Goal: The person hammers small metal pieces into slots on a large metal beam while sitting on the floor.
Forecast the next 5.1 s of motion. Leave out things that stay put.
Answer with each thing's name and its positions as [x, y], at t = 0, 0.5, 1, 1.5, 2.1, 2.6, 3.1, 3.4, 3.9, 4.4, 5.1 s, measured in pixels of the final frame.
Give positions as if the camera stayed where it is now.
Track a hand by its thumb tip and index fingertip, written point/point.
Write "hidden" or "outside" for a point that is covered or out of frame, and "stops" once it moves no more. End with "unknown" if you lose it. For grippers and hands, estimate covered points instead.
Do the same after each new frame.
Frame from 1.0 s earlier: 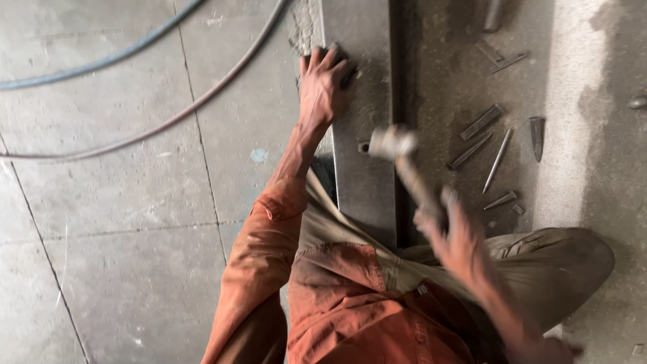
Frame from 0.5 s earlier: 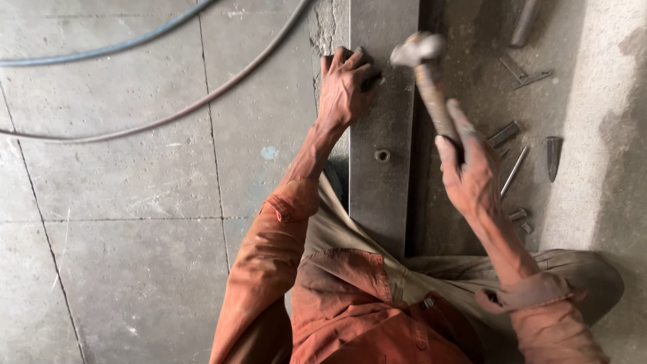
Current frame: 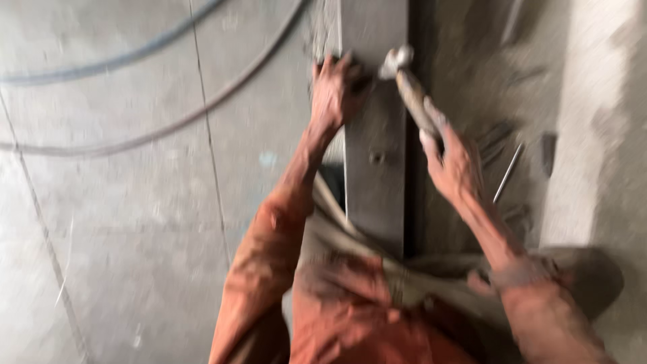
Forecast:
wooden-handled hammer: [412, 96] [405, 92] [455, 226] [440, 185] [470, 212] [500, 160] [520, 171] [464, 168] [404, 114] [463, 126] [460, 185]
small flat metal strip with pin: [364, 79] [365, 68] [356, 81] [363, 150] [372, 144] [383, 113] [378, 101] [382, 98] [333, 98] [384, 92] [434, 87]
left hand: [375, 83]/[365, 73] [372, 83]/[364, 73] [353, 70]/[343, 70] [355, 147]/[352, 157] [361, 142]/[350, 145] [390, 105]/[374, 110] [381, 98]/[370, 108] [380, 98]/[373, 113] [314, 102]/[313, 117] [376, 89]/[366, 103] [445, 111]/[421, 105]
right hand: [425, 136]/[433, 109] [428, 132]/[437, 107] [402, 214]/[410, 207] [448, 245]/[462, 246] [457, 252]/[468, 242] [489, 233]/[492, 229] [476, 208]/[472, 202] [459, 221]/[459, 219] [423, 194]/[437, 162] [465, 192]/[484, 163] [486, 234]/[499, 211]

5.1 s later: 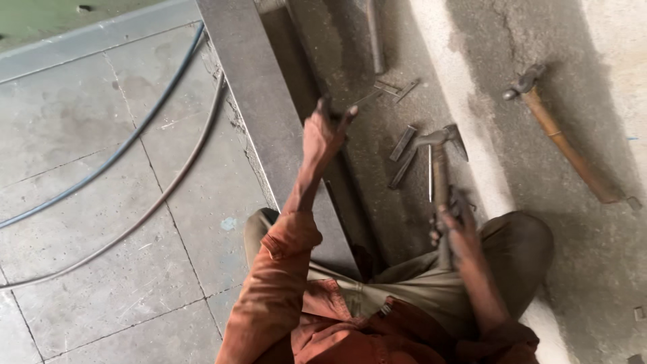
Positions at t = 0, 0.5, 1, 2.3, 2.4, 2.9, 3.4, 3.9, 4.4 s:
wooden-handled hammer: [441, 177] [447, 149] [447, 149] [447, 149] [447, 149] hidden hidden hidden hidden
small flat metal strip with pin: [367, 99] [402, 72] [402, 72] hidden hidden hidden hidden hidden hidden
bunch of thin metal strips with pins: [397, 90] [397, 90] [415, 76] hidden hidden hidden hidden hidden hidden
bunch of shiny flat metal pieces: hidden [356, 176] hidden [360, 117] [361, 141] [329, 258] [210, 338] [198, 349] outside
left hand: [351, 114]/[335, 116] [367, 187]/[363, 163] [374, 170]/[370, 167] [369, 145]/[373, 138] [381, 152]/[386, 141] [356, 247]/[350, 263] [199, 352]/[195, 352] outside/[177, 345] outside
right hand: [439, 209]/[453, 185] [430, 159]/[431, 157] [426, 92]/[414, 67] [453, 119]/[452, 104] [460, 134]/[459, 119] [337, 360]/[339, 357] outside [82, 188]/[86, 177] [114, 249]/[122, 237]

